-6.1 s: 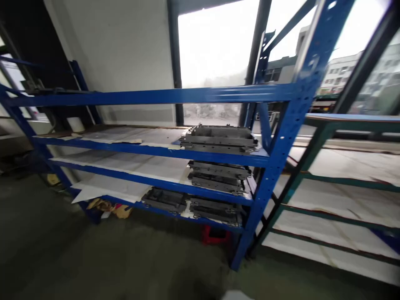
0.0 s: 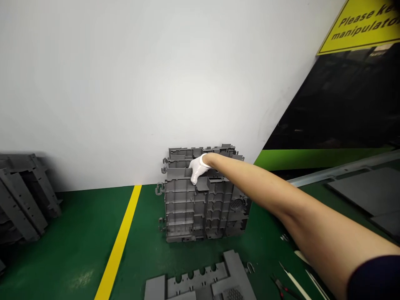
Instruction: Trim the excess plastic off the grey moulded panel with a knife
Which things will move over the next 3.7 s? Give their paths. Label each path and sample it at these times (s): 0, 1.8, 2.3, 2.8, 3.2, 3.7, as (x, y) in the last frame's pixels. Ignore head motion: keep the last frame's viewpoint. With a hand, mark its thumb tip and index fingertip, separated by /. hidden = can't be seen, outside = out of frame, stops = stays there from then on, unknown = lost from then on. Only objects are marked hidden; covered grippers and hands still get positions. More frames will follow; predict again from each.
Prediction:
grey moulded panel with round grilles: (200, 285) hidden (268, 298) outside outside outside
grey ribbed moulded panel with hooks: (205, 205) (213, 195) stops
red and black cutting pliers: (284, 290) (330, 298) outside outside outside outside
right hand: (194, 186)/(191, 175) outside outside outside outside outside

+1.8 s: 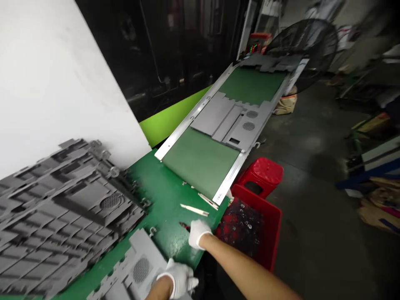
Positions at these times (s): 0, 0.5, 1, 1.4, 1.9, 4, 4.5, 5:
grey moulded panel with round grilles: hidden (153, 267) outside outside outside hidden hidden (157, 289)
red and black cutting pliers: (187, 227) (221, 284) (212, 281) (210, 278) (208, 278) hidden hidden (184, 241)
right hand: (195, 243)/(192, 234) outside (219, 296)/(215, 291) (211, 289)/(214, 287) (213, 287)/(214, 284) unknown

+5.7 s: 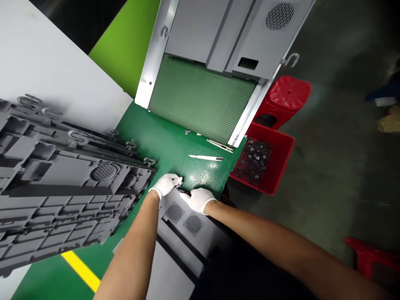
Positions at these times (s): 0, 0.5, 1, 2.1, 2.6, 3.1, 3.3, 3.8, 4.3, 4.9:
grey moulded panel with round grilles: (170, 250) (170, 251) (171, 253) (160, 223) (167, 237) (172, 248) (172, 250) (177, 253) (180, 253) (177, 255)
red and black cutting pliers: (186, 192) (186, 192) (185, 188) (239, 194) (229, 194) (240, 202) (227, 203) (218, 200) (216, 200) (214, 201)
left hand: (185, 178)/(180, 185) (184, 178)/(179, 185) (183, 178)/(179, 184) (196, 259)/(195, 242) unknown
right hand: (183, 196)/(193, 199) (182, 195)/(193, 197) (180, 194)/(191, 197) (240, 196)/(245, 213) (228, 194)/(237, 208) (242, 205)/(252, 216) (229, 206)/(240, 211) (217, 205)/(225, 205) (214, 205)/(225, 204) (212, 205)/(222, 204)

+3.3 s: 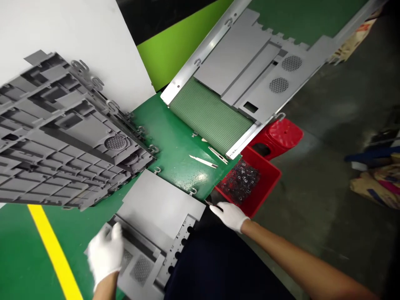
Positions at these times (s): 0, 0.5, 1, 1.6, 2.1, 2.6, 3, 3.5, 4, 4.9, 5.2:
grey moulded panel with round grilles: (149, 233) (158, 230) (160, 230) (157, 230) (155, 232) (155, 233) (155, 231) (155, 233) (156, 231) (160, 222) (162, 225)
red and black cutting pliers: (211, 204) (203, 200) (202, 199) (200, 200) (200, 198) (200, 199) (200, 197) (200, 199) (200, 198) (216, 202) (216, 201)
left hand: (122, 222)/(118, 227) (199, 188)/(193, 196) (200, 188)/(194, 196) (199, 188)/(194, 196) (198, 189)/(193, 196) (199, 188)/(193, 196) (199, 188)/(193, 195) (198, 188)/(192, 195) (199, 190)/(193, 196) (194, 161)/(187, 159) (166, 168)/(161, 174)
right hand: (212, 206)/(220, 214) (202, 202)/(208, 207) (200, 201)/(209, 206) (198, 201)/(206, 206) (198, 202)/(207, 204) (198, 201)/(206, 206) (198, 201)/(208, 204) (198, 201)/(207, 206) (197, 201)/(206, 206) (218, 203)/(219, 219) (218, 202)/(219, 217)

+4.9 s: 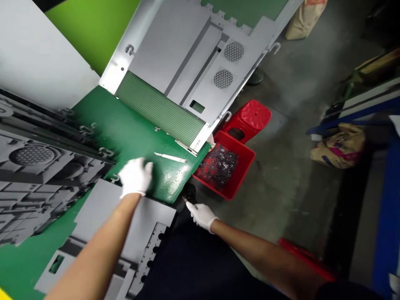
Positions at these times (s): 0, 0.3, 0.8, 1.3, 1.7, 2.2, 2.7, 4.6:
grey moulded panel with round grilles: (112, 246) (116, 248) (126, 255) (123, 253) (123, 254) (122, 256) (117, 260) (107, 250)
red and black cutting pliers: (187, 201) (186, 201) (156, 198) (146, 196) (145, 197) (143, 197) (142, 198) (199, 198)
left hand: (154, 163)/(147, 162) (124, 176)/(120, 183) (145, 186)/(138, 191) (143, 184)/(139, 191) (142, 185)/(138, 192) (141, 188)/(137, 193) (139, 188)/(136, 192) (149, 173)/(141, 169)
right hand: (188, 202)/(192, 217) (187, 202)/(191, 216) (150, 199)/(161, 208) (138, 200)/(152, 206) (138, 200)/(152, 206) (135, 200)/(149, 207) (134, 201)/(149, 206) (198, 197)/(199, 212)

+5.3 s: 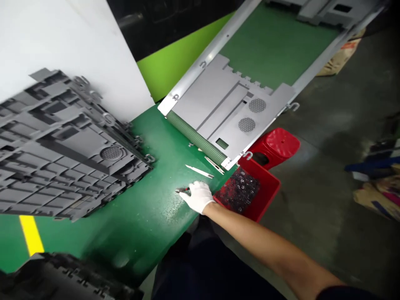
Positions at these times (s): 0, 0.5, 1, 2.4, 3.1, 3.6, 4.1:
grey moulded panel with round grilles: (111, 284) outside outside outside outside outside hidden
slim silver utility knife: (200, 172) (191, 176) outside outside outside outside outside
right hand: (182, 193)/(192, 191) (191, 179)/(191, 181) outside outside outside outside outside

